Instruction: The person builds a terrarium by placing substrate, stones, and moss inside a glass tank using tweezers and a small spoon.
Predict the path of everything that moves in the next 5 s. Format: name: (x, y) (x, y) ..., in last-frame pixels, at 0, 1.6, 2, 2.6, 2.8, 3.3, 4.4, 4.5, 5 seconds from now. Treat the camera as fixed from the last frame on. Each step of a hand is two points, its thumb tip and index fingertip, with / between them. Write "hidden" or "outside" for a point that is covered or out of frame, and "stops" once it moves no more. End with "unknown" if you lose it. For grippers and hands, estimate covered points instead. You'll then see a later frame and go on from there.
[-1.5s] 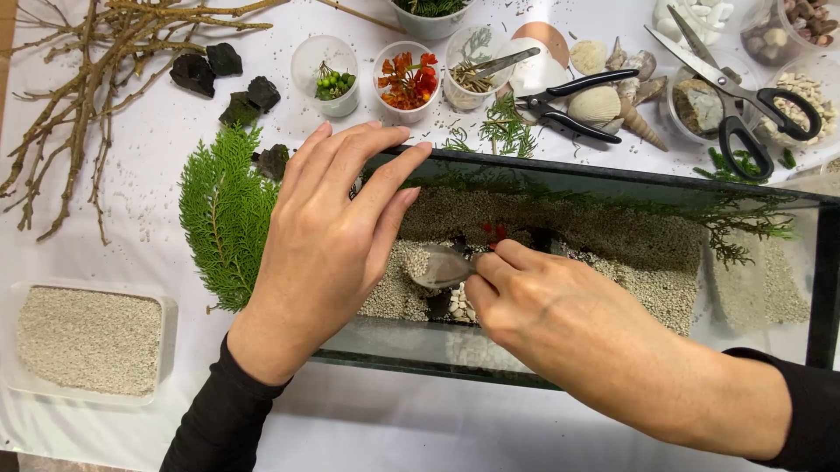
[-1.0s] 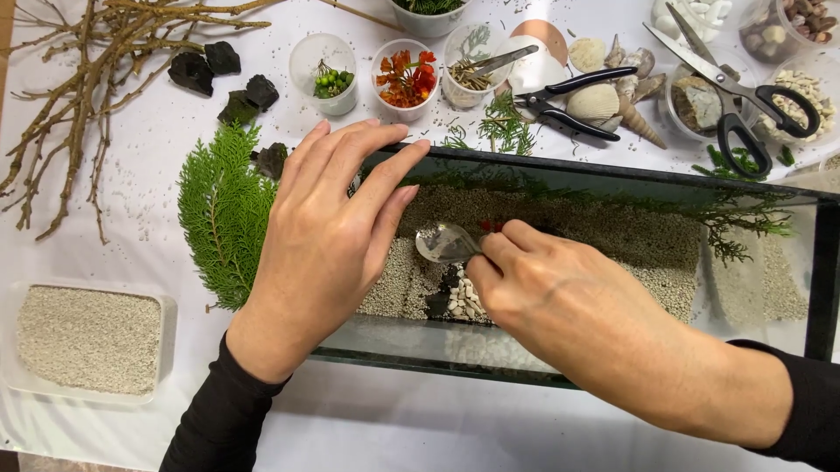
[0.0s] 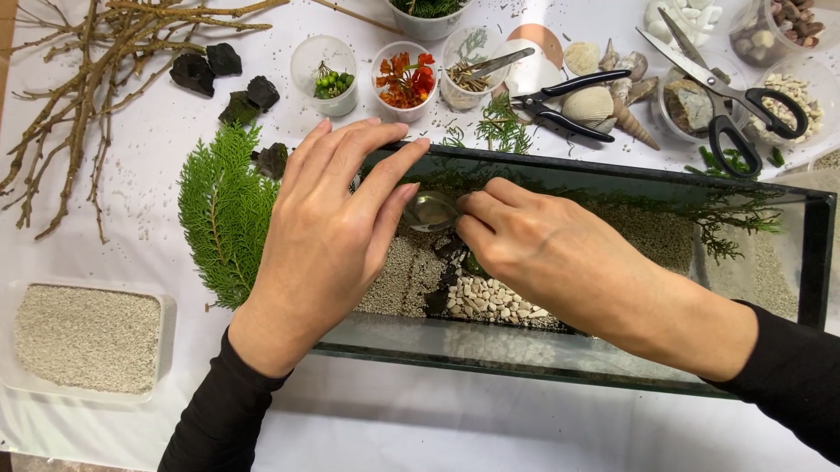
metal spoon: (440, 212) hidden (770, 275) (788, 289) stops

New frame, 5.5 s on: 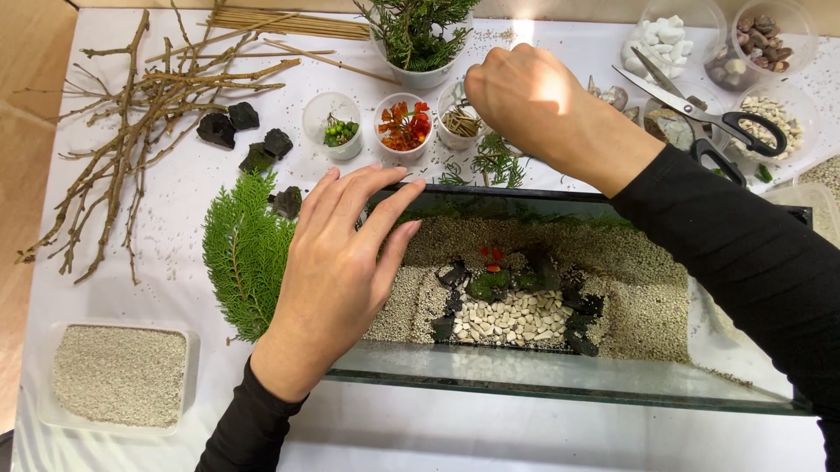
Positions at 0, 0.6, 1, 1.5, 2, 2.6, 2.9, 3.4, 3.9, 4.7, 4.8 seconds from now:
curved metal tweezers: (465, 102) (469, 95) (509, 150) (485, 226) (499, 223) (516, 270) (493, 266) (474, 272) hidden hidden hidden
short wooden stick: hidden hidden (457, 172) (440, 218) (440, 256) (426, 249) (434, 260) (441, 269) hidden hidden hidden
left hand: (413, 223)/(421, 183) (414, 223)/(421, 186) (416, 225)/(412, 197) (425, 237)/(434, 233) (434, 244)/(429, 241) (417, 257)/(424, 240) (426, 268)/(440, 236) (433, 271)/(447, 233) (372, 223)/(367, 185) (362, 204)/(366, 181) (361, 204)/(367, 181)
right hand: (516, 95)/(511, 99) (513, 76)/(510, 94) (532, 143)/(536, 162) (506, 225)/(506, 254) (524, 243)/(512, 239) (518, 295)/(495, 259) (508, 287)/(487, 255) (492, 281)/(480, 263) (484, 253)/(489, 266) (455, 262)/(451, 267) (454, 263)/(449, 268)

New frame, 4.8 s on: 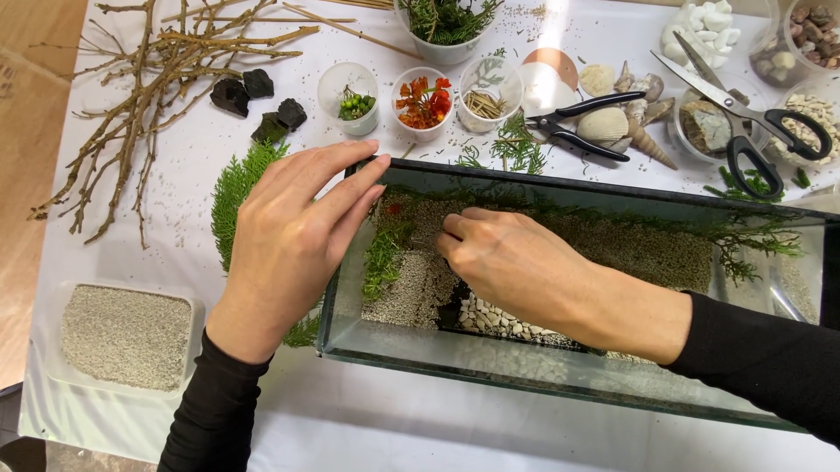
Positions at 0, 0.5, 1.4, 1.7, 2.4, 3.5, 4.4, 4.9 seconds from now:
curved metal tweezers: hidden hidden hidden hidden hidden (468, 95) (482, 76) (503, 56)
left hand: (377, 185)/(385, 161) (375, 184)/(384, 160) (374, 183)/(384, 160) (375, 184)/(384, 160) (374, 185)/(384, 162) (443, 267)/(438, 229) (435, 252)/(435, 221) (435, 249)/(435, 221)
right hand: (468, 252)/(462, 257) (461, 252)/(460, 255) (459, 259)/(459, 259) (457, 257)/(458, 260) (462, 256)/(464, 262) (500, 68)/(513, 84) (503, 77)/(502, 73) (499, 74)/(491, 67)

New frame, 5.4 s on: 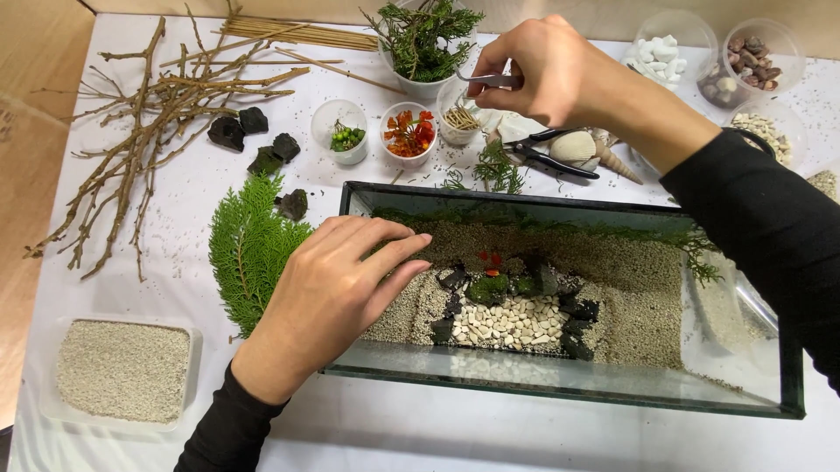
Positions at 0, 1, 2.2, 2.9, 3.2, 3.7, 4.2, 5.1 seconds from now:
curved metal tweezers: (495, 81) (468, 240) (464, 246) (483, 209) (472, 211) (494, 223) (467, 247) (492, 266)
short wooden stick: hidden (440, 271) (439, 270) (437, 246) (435, 238) (430, 249) (437, 259) (428, 235)
short wooden stick: hidden hidden hidden hidden hidden hidden (446, 285) (435, 257)
left hand: (426, 266)/(425, 241) (411, 261)/(422, 264) (406, 258)/(417, 267) (420, 249)/(408, 257) (422, 253)/(418, 241) (412, 254)/(412, 244) (421, 273)/(428, 266) (420, 258)/(423, 253)
right hand: (478, 104)/(479, 102) (448, 264)/(446, 269) (452, 262)/(452, 263) (459, 238)/(467, 243) (446, 242)/(452, 238) (470, 243)/(466, 237) (451, 267)/(461, 254) (490, 278)/(470, 249)

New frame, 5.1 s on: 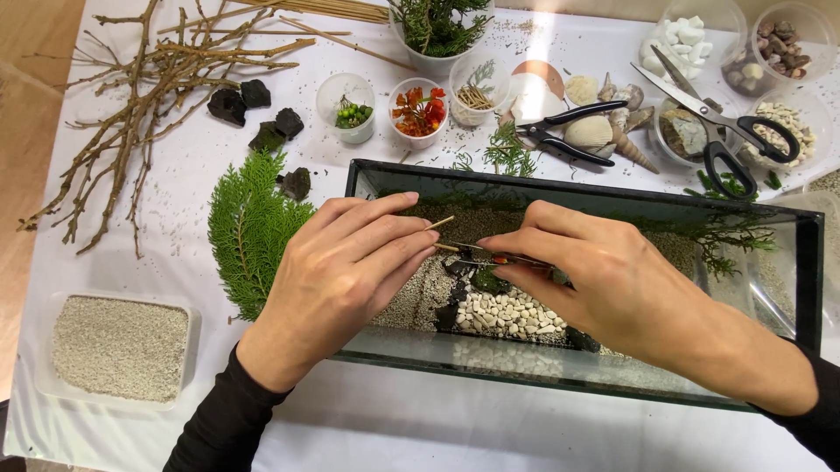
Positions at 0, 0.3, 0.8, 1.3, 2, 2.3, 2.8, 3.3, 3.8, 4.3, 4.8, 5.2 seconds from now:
curved metal tweezers: (505, 257) (486, 255) (473, 252) hidden hidden hidden hidden hidden hidden hidden (489, 225) (479, 225)
right hand: (502, 269)/(483, 239) (497, 267)/(480, 242) (493, 265)/(479, 249) (469, 243)/(459, 246) (469, 246)/(459, 251) (466, 251)/(469, 259) (465, 251)/(471, 265) (458, 250)/(469, 266) (447, 249)/(457, 259) (464, 247)/(471, 254) (498, 240)/(487, 233) (491, 234)/(477, 229)

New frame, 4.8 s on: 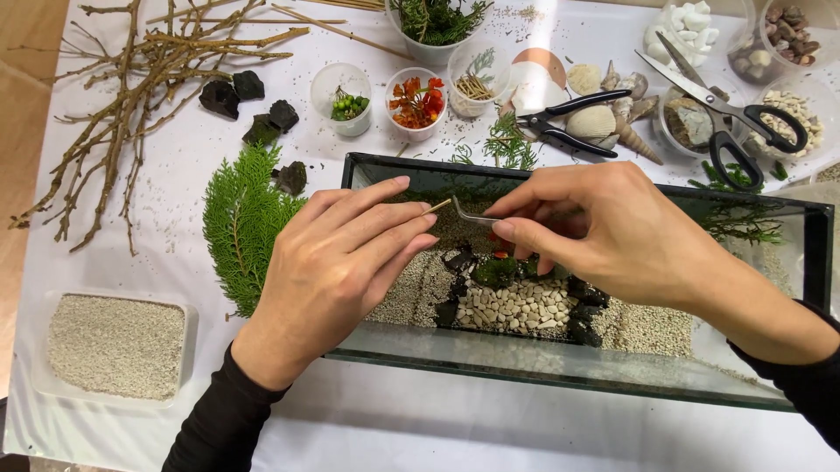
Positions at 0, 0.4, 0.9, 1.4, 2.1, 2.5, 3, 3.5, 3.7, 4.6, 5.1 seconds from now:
curved metal tweezers: (488, 219) (478, 220) (481, 224) (457, 222) (462, 207) (431, 231) hidden hidden hidden hidden hidden
left hand: (431, 235)/(432, 221) (434, 241)/(434, 223) (438, 245)/(432, 231) (435, 245)/(432, 223) (426, 243)/(412, 213) (393, 214)/(398, 149) stops
right hand: (498, 235)/(487, 228) (490, 229)/(476, 224) (483, 233)/(469, 215) (472, 229)/(464, 210) (503, 219)/(506, 236) (478, 242)/(469, 245) (465, 248)/(459, 246) (464, 244)/(456, 245) (469, 243)/(462, 253) (466, 242)/(458, 245) (460, 242)/(457, 249)

